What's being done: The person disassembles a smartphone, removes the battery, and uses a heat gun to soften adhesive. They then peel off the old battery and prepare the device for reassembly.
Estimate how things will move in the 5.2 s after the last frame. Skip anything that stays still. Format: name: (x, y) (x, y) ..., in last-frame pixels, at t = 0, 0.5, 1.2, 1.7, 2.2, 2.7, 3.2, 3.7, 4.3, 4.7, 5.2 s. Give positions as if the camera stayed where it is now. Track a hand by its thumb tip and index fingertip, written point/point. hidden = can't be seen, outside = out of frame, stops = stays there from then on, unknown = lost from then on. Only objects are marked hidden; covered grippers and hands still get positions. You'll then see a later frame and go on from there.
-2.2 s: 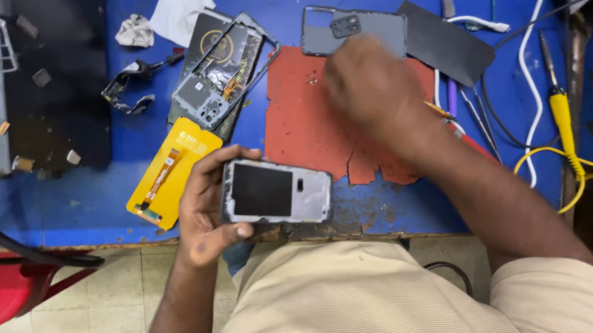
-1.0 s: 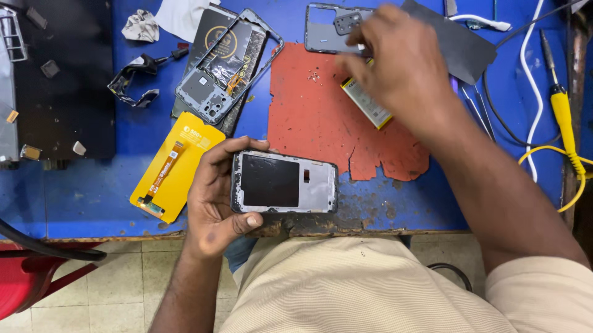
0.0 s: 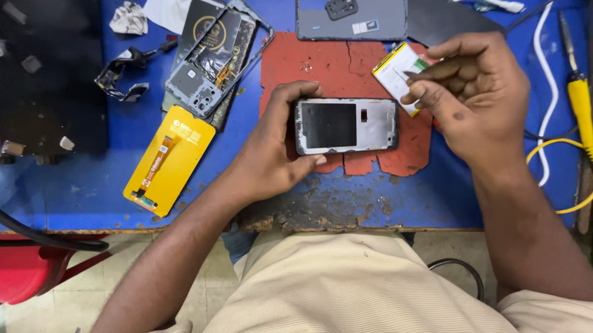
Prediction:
phone chassis with black and silver panel: (347, 126) (348, 117) (342, 112) (342, 112) (344, 113) (345, 115) (344, 115) (344, 114) (345, 114) (350, 118) (349, 118)
small metal scraper blade: (414, 76) (311, 124) (308, 138) (306, 140) (306, 142) hidden hidden hidden (311, 115) (307, 112) (305, 112)
red-handled tool with thin metal shaft: (488, 141) (471, 131) stops
left hand: (321, 160)/(313, 85) (305, 155)/(280, 70) (304, 150)/(280, 72) (302, 151)/(281, 73) (302, 153)/(283, 75) (292, 155)/(283, 75) (290, 155)/(281, 75) (289, 153)/(283, 76) (308, 159)/(285, 76) (312, 162)/(290, 99) (310, 162)/(289, 102)
right hand: (418, 81)/(426, 68) (324, 131)/(319, 116) (310, 139)/(314, 126) (309, 142)/(311, 129) (308, 145)/(310, 131) (311, 147)/(311, 132) (310, 145)/(311, 131) (310, 147)/(309, 133) (318, 120)/(320, 112) (312, 117)/(314, 104) (312, 118)/(313, 107)

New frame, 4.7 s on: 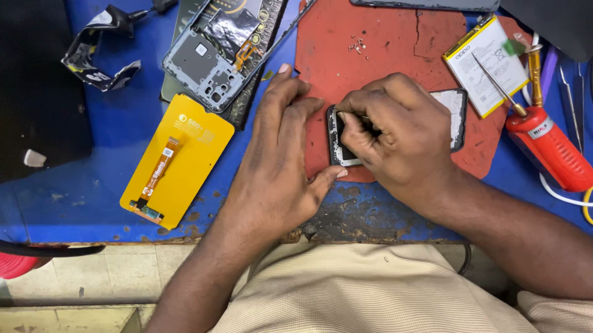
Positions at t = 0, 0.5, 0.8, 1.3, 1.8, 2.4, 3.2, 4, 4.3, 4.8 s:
right hand: (344, 118)/(348, 103) (344, 120)/(347, 108) (344, 119)/(347, 107) (340, 123)/(343, 108) (337, 128)/(339, 113) (338, 127)/(341, 114) (339, 132)/(342, 116) (339, 144)/(342, 127) stops

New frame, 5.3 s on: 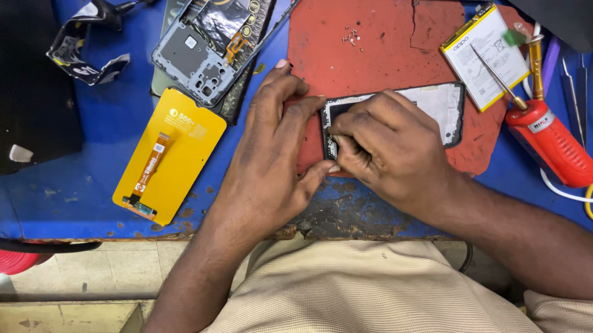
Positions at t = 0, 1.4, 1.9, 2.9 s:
right hand: (338, 143)/(341, 128) (336, 155)/(341, 139) (336, 158)/(341, 141) (337, 161)/(339, 145)

